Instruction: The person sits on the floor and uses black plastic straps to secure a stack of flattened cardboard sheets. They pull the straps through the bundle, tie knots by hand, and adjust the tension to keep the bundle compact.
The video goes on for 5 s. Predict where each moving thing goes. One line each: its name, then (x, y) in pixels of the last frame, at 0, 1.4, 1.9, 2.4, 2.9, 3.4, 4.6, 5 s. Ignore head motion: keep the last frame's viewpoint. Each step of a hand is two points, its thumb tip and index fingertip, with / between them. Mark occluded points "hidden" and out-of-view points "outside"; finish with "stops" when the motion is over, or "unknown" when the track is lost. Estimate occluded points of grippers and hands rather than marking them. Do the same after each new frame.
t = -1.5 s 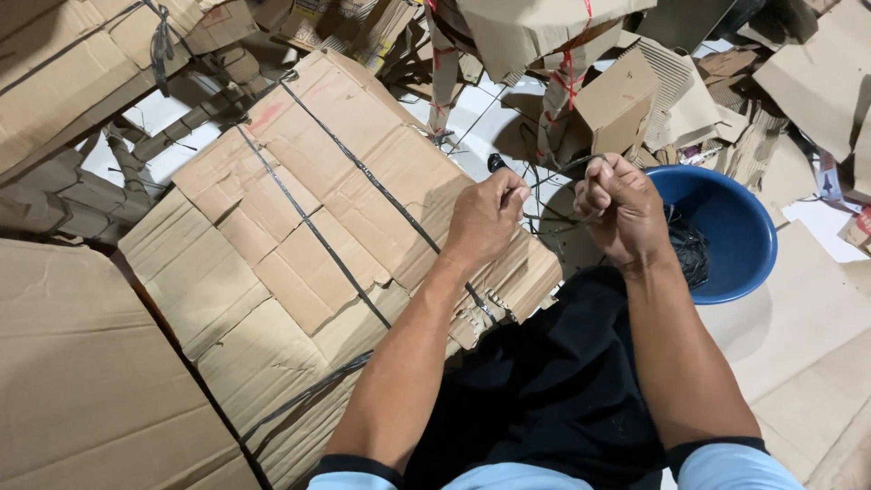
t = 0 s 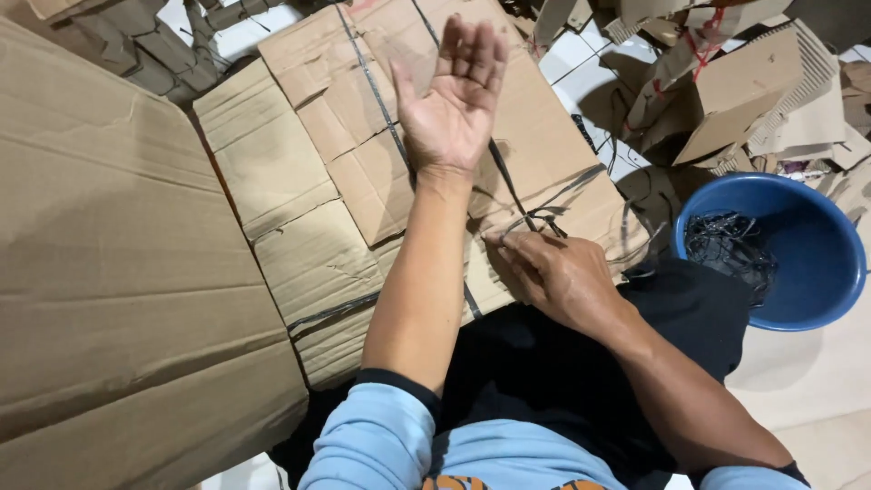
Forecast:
black plastic tying strap: (544, 211) (441, 233) (336, 290) (345, 265) (359, 241) (371, 230) (359, 221) (371, 218)
left hand: (386, 57)/(453, 22) (374, 63)/(417, 27) (383, 69)/(426, 40) (480, 134)/(513, 126) (484, 243)/(512, 238) (373, 262)/(326, 218) (364, 231)/(378, 239) (373, 232)/(380, 245)
right hand: (499, 257)/(493, 236) (374, 291)/(384, 300) (371, 283)/(361, 297) (359, 283)/(377, 274) (377, 256)/(394, 248) (401, 240)/(409, 250) (769, 68)/(736, 97) (711, 152)/(701, 149)

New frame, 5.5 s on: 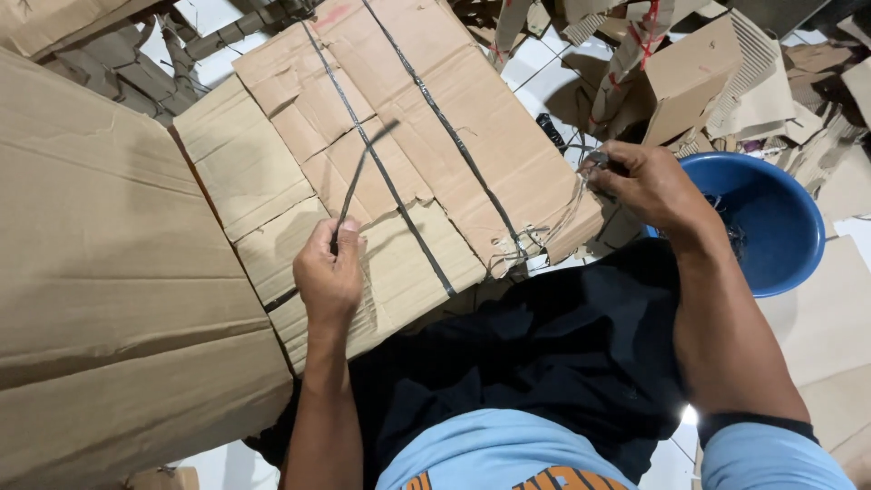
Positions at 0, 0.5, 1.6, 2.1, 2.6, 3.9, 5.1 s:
bundle of flattened cardboard: (374, 177) (374, 177) (374, 177) (383, 177) (391, 177) (389, 162) (363, 174)
black plastic tying strap: (346, 211) (351, 205) (431, 285) (442, 286) (470, 254) (460, 264) (544, 133)
left hand: (353, 223)/(365, 231) (356, 218)/(368, 225) (400, 300)/(396, 260) (438, 315)/(403, 254) (479, 297)/(435, 221) (457, 277)/(430, 222) (519, 149)/(515, 159)
right hand: (588, 177)/(584, 178) (607, 147)/(605, 165) (566, 191)/(568, 208) (617, 149)/(583, 168) (657, 149)/(639, 161) (556, 167)/(567, 176) (540, 143)/(548, 152)

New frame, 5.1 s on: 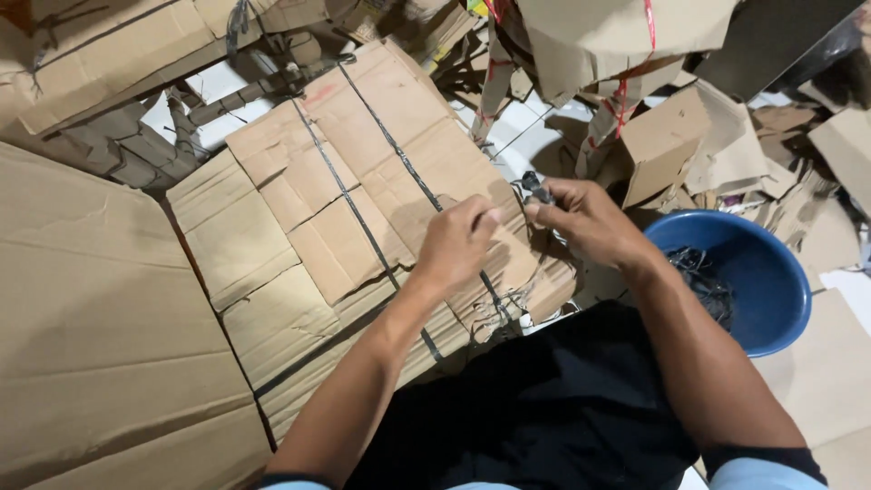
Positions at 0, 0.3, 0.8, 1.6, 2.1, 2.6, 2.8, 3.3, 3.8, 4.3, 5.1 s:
black plastic tying strap: (524, 204) (526, 203) (521, 200) (485, 190) (498, 184) (497, 181) (500, 189) (495, 189) (506, 204) (526, 193) (524, 190)
left hand: (501, 219)/(499, 227) (524, 238)/(532, 211) (524, 211)/(520, 208) (479, 163)/(487, 170) (489, 170)/(495, 176) (491, 164)/(502, 170) (486, 159)/(497, 159) (489, 177)/(499, 180) (506, 197)/(518, 202) (520, 179)/(525, 177) (521, 182)/(524, 182)
right hand: (519, 217)/(526, 226) (510, 219)/(521, 229) (559, 173)/(547, 192) (489, 230)/(490, 238) (527, 178)/(516, 184) (516, 153)/(513, 173) (489, 188)/(495, 211) (514, 185)/(509, 184) (509, 189)/(500, 182) (542, 166)/(546, 191) (539, 163)/(545, 180)

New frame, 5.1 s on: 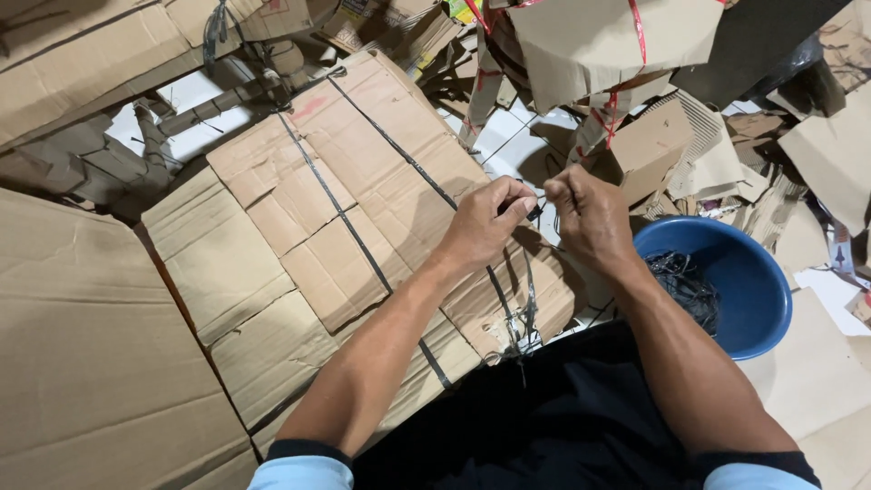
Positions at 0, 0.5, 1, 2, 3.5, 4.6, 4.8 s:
right hand: (547, 180)/(552, 196) (589, 172)/(576, 187) (539, 204)/(537, 203) (542, 192)/(544, 200) (543, 194)/(542, 186) (546, 192)/(544, 185) (562, 182)/(563, 177)

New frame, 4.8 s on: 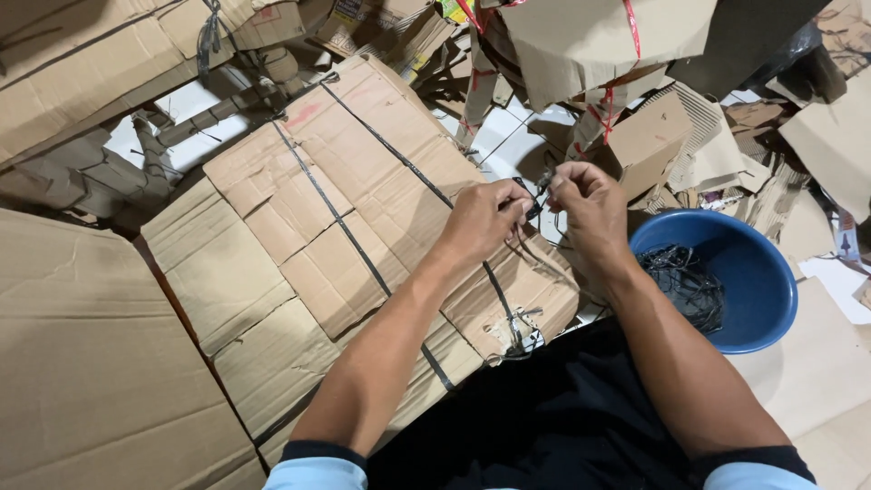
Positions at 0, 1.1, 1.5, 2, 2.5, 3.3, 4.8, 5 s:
black plastic tying strap: (536, 204) (526, 210) (522, 229) (465, 253) (395, 303) (398, 288) (506, 232) (512, 227)
left hand: (519, 209)/(528, 209) (516, 193)/(526, 196) (529, 217)/(523, 215) (469, 156)/(482, 149) (308, 123)/(349, 112) (382, 292)/(369, 288) (519, 225)/(517, 236) (512, 222)/(509, 240)
right hand: (555, 181)/(555, 176) (542, 223)/(535, 217) (540, 249)/(522, 233) (476, 276)/(459, 265) (411, 304)/(399, 277) (414, 274)/(419, 267) (551, 176)/(522, 179) (525, 213)/(512, 201)

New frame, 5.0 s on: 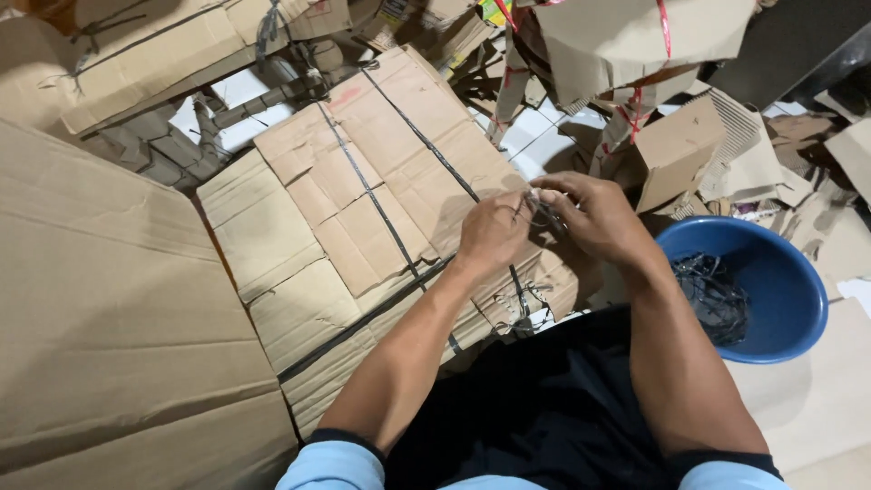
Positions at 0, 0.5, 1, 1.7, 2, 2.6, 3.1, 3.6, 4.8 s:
black plastic tying strap: (531, 207) (534, 213) (556, 212) (557, 213) (560, 215) (535, 216) (528, 222) (529, 201) (532, 194)
left hand: (531, 202)/(528, 222) (522, 188)/(536, 203) (543, 221)/(544, 220) (545, 231)/(550, 227) (557, 226)/(558, 225) (546, 212)/(546, 221) (498, 161)/(509, 183) (481, 117)/(484, 143) (529, 177)/(527, 177)
right hand: (544, 191)/(533, 181) (545, 231)/(560, 243) (578, 185)/(566, 197) (549, 187)/(546, 209) (548, 185)/(551, 198) (559, 195)/(549, 193) (552, 198)/(543, 196) (544, 193)/(547, 197) (537, 202)/(542, 201)

